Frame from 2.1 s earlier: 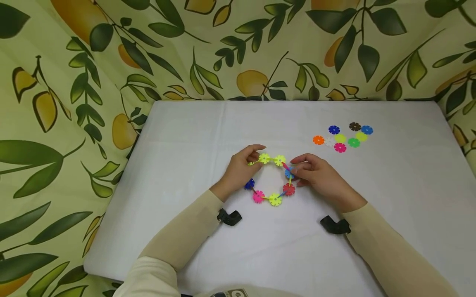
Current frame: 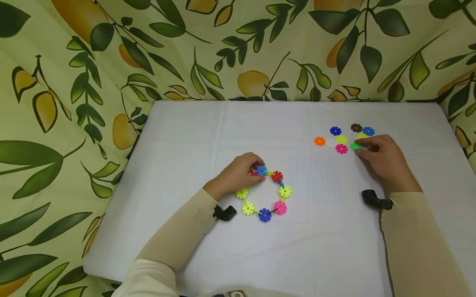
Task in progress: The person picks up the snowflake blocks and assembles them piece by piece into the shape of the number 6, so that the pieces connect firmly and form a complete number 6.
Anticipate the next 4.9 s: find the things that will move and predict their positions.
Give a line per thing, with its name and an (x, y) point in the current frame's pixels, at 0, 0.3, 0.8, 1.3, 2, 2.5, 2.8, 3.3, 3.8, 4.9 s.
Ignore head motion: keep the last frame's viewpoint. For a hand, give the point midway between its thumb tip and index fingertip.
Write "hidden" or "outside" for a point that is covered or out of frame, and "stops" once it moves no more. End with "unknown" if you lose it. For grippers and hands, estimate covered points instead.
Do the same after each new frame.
green snowflake block: (356, 146) (357, 148) (339, 145) (304, 158) (279, 172) stops
right hand: (363, 147) (366, 146) (343, 148) (310, 163) (287, 175) stops

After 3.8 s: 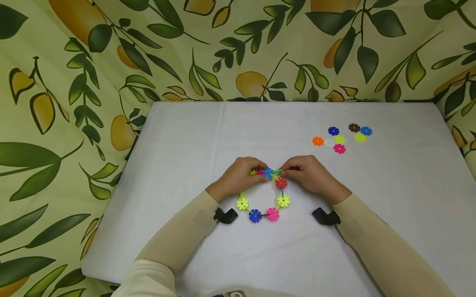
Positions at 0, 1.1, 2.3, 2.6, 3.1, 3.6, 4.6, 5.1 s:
pink snowflake block: (339, 148) (339, 148) (339, 148) (339, 148) (339, 148) (342, 149) (335, 149) (305, 156)
right hand: (284, 175) (282, 174) (287, 162) (315, 143) (351, 136) (346, 146) (337, 150) (309, 161)

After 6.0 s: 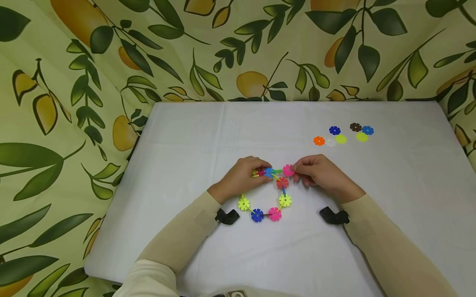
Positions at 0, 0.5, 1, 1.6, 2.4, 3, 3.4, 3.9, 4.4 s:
white snowflake block: (330, 142) (330, 142) (330, 142) (330, 142) (330, 142) (316, 152) (299, 164) (295, 167) (294, 167)
right hand: (296, 173) (294, 171) (292, 173) (314, 145) (337, 145) (320, 154) (306, 165) (300, 170) (300, 170)

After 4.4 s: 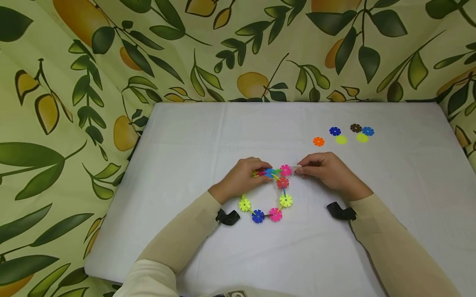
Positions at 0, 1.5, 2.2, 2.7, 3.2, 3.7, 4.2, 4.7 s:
orange snowflake block: (318, 142) (318, 142) (318, 144) (317, 147) (309, 160) (304, 165) (302, 165) (300, 165)
right hand: (300, 171) (325, 139) (324, 144) (322, 145) (316, 159) (312, 167) stops

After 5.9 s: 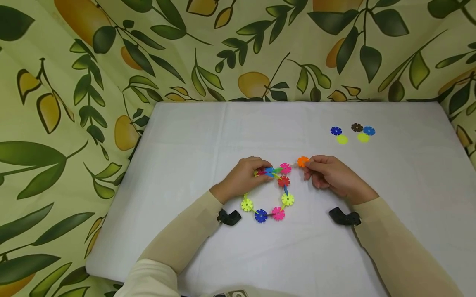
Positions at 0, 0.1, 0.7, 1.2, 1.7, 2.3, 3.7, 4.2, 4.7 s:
multicolored snowflake block ring: (267, 194) (267, 194) (266, 194) (267, 193) (266, 188) (284, 200) stops
green snowflake block: (277, 171) (277, 171) (276, 170) (276, 169) (269, 163) hidden (267, 178) stops
pink snowflake block: (286, 168) (286, 168) (285, 168) (285, 167) (276, 160) (269, 170) stops
white snowflake block: (294, 165) (294, 165) (293, 167) (292, 165) (283, 157) (271, 163) stops
orange snowflake block: (303, 162) (303, 162) (301, 164) (300, 162) (288, 154) (272, 156) stops
neon yellow snowflake block: (342, 139) (342, 139) (342, 139) (342, 139) (342, 139) (342, 140) (283, 153) stops
left hand: (275, 175) (275, 175) (274, 174) (274, 173) (267, 169) (269, 186) (272, 159) stops
right hand: (308, 170) (308, 170) (307, 172) (306, 170) (341, 140) (349, 140) (291, 154) (289, 154) (285, 156)

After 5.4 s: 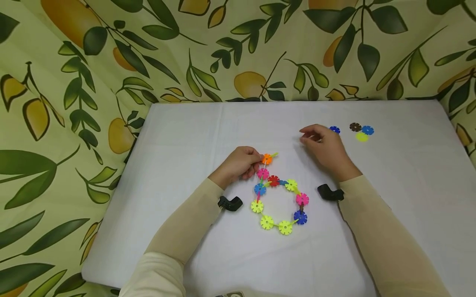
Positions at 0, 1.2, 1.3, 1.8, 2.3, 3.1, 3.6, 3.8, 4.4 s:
dark blue snowflake block: (335, 130) (324, 133) (318, 134) (288, 149) (283, 151) (280, 152) (276, 151) (275, 151) (271, 150)
right hand: (305, 135) (330, 133) (324, 134) (296, 150) (290, 152) (286, 153) (313, 133) (342, 123) (383, 124)

